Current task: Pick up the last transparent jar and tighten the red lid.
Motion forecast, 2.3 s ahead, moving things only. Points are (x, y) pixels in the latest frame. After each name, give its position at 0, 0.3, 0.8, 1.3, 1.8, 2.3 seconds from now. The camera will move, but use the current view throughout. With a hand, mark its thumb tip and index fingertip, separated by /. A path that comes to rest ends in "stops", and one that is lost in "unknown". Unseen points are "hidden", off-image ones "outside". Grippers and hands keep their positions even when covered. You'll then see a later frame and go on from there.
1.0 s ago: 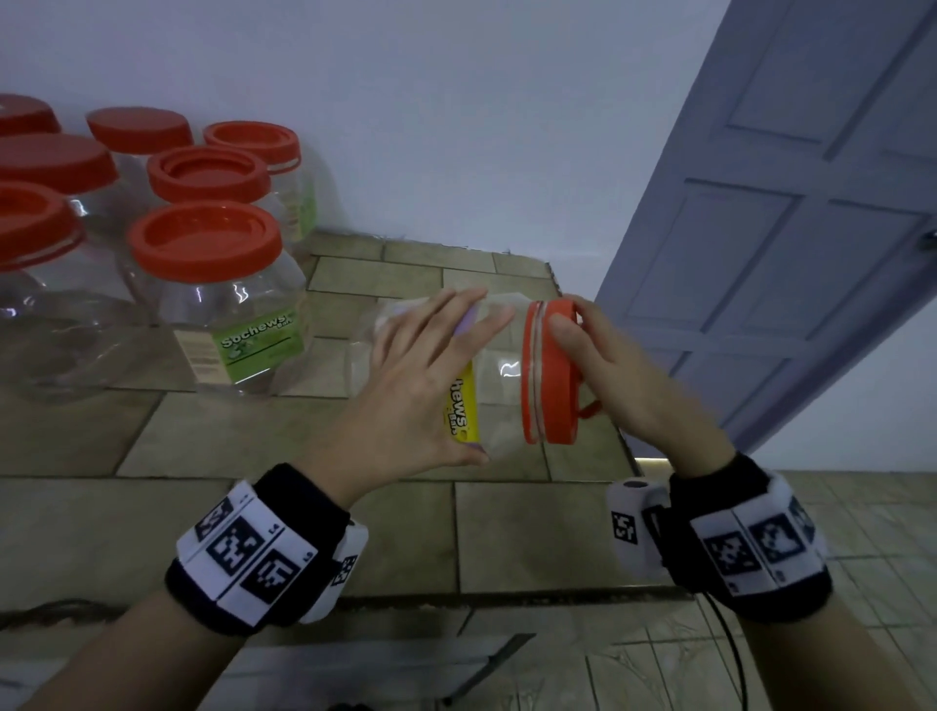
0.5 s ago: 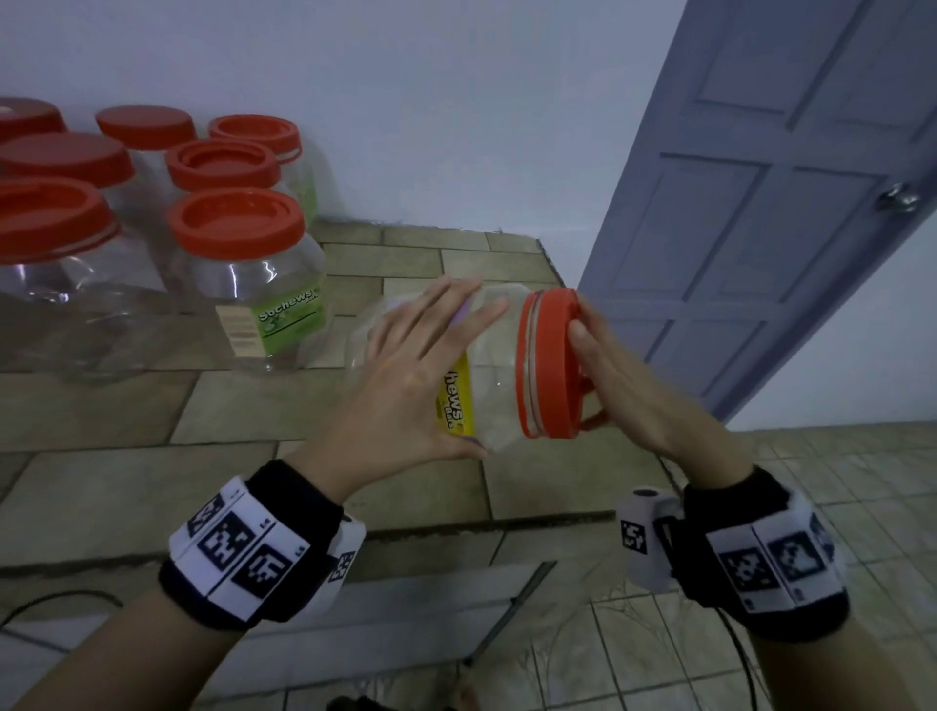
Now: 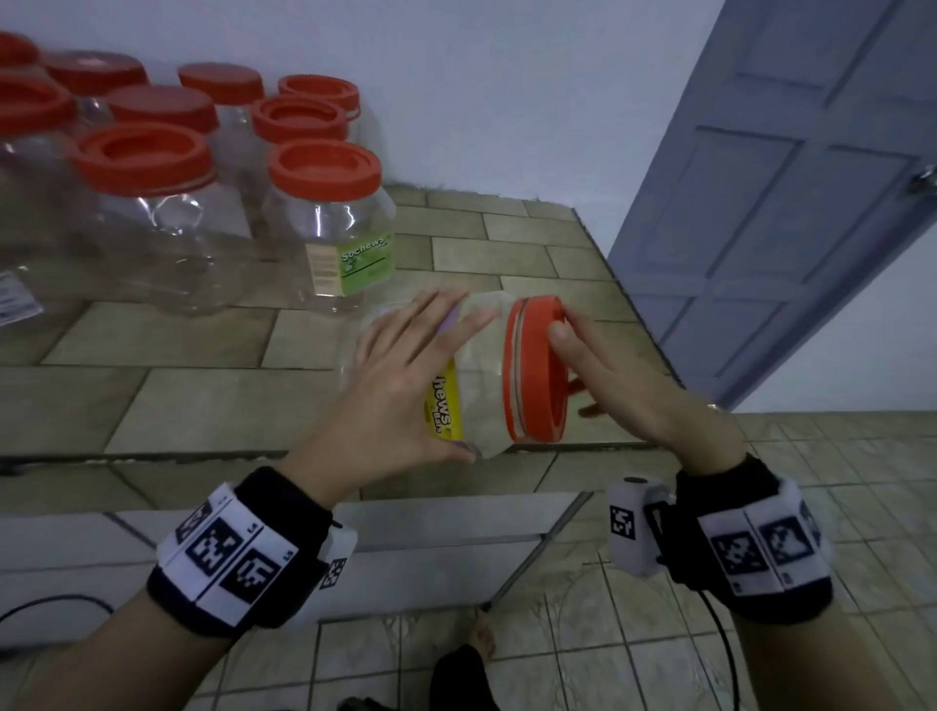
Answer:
transparent jar with yellow label: (445, 372) (396, 378) (367, 341) (363, 323) (263, 348) (129, 320)
red jar lid: (539, 369) (496, 370) (460, 328) (446, 303) (353, 320) (192, 280)
left hand: (491, 455)/(486, 306) (446, 467)/(438, 309) (417, 430)/(403, 278) (422, 406)/(394, 266) (336, 434)/(286, 289) (166, 401)/(96, 248)
right hand: (547, 328)/(541, 287) (472, 406)/(495, 276) (459, 322)/(456, 260) (449, 297)/(443, 253) (340, 359)/(353, 249) (269, 254)/(257, 243)

